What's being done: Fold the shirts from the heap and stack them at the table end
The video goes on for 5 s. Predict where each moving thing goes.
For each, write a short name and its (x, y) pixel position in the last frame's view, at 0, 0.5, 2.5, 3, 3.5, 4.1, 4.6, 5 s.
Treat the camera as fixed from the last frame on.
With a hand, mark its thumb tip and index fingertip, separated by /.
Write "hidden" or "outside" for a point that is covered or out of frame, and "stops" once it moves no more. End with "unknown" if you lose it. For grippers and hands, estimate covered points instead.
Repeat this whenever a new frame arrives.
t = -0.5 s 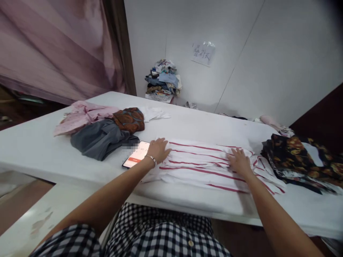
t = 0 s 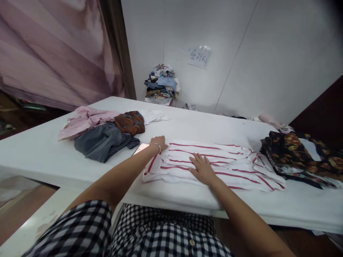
white shirt with red stripes: (209, 166) (217, 168) (198, 168) (200, 166) (206, 164) (217, 167) (220, 166) (216, 167)
left hand: (168, 145)/(165, 141) (169, 151)/(166, 139) (172, 153)/(168, 150) (172, 153)/(167, 151) (183, 147)/(180, 143) (197, 154)/(194, 150) (205, 156)/(200, 155) (202, 158)/(199, 152)

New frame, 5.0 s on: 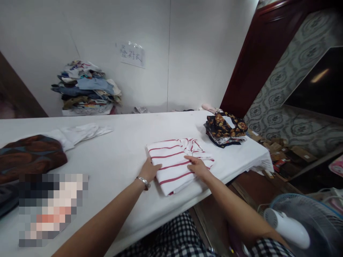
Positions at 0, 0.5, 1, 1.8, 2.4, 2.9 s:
white shirt with red stripes: (177, 164) (177, 165) (177, 165) (164, 144) (162, 170) (162, 171)
left hand: (161, 163)/(157, 158) (158, 145)/(156, 142) unknown
right hand: (189, 166)/(184, 156) (199, 172)/(197, 168) (193, 173)/(191, 178) (188, 155)/(184, 150) (186, 164)/(186, 156) (190, 173)/(188, 163)

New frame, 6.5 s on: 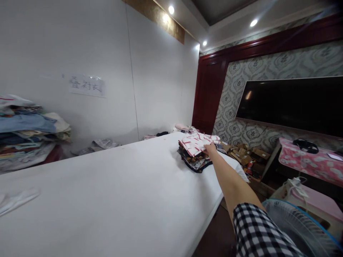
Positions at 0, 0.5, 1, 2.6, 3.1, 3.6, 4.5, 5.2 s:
brown and blue patterned shirt: hidden hidden hidden outside (122, 210) (136, 206) (122, 215) (93, 254)
right hand: (205, 142)/(205, 142) (207, 146)/(209, 144) (184, 170)/(183, 163) (116, 234)/(120, 208) unknown

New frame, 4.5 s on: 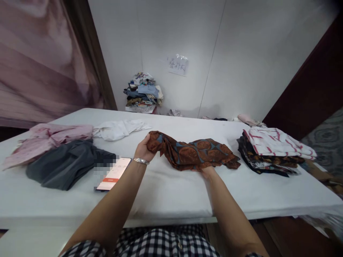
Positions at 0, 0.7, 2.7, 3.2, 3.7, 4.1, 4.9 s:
brown and blue patterned shirt: (193, 153) (189, 155) (183, 106) (171, 127) (194, 142) (197, 148) (184, 152)
left hand: (150, 135)/(155, 133) (175, 126)/(181, 130) (140, 34)/(134, 48) (138, 28)/(143, 51) (204, 107)/(203, 104) (173, 148)/(167, 149) (155, 127)/(152, 128)
right hand: (196, 154)/(194, 152) (182, 150)/(180, 149) (238, 56)/(232, 59) (216, 52)/(213, 57) (238, 137)/(239, 137) (200, 167)/(201, 156) (222, 174)/(219, 175)

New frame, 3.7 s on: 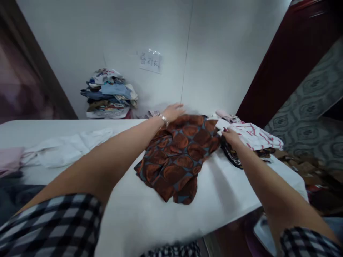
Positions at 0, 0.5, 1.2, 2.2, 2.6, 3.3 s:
brown and blue patterned shirt: (177, 153) (179, 159) (163, 169) (162, 165) (160, 174) (159, 178)
left hand: (183, 110)/(182, 106) (154, 161)/(146, 163) (125, 140)/(123, 141) (138, 208)/(144, 202) (116, 222)/(127, 223) unknown
right hand: (221, 138)/(221, 137) (187, 179)/(186, 165) (212, 190)/(208, 190) (207, 163)/(206, 161) (225, 175)/(223, 175) (230, 199)/(224, 192)

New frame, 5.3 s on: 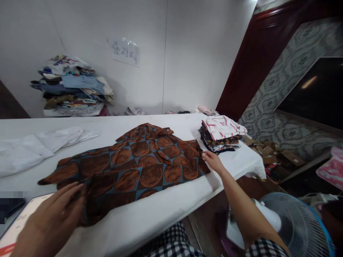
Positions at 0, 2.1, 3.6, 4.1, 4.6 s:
brown and blue patterned shirt: (137, 168) (134, 170) (130, 167) stops
right hand: (201, 154)/(201, 153) (196, 155)/(195, 151) (192, 146)/(193, 144) (193, 142)/(191, 143) (196, 140)/(195, 137)

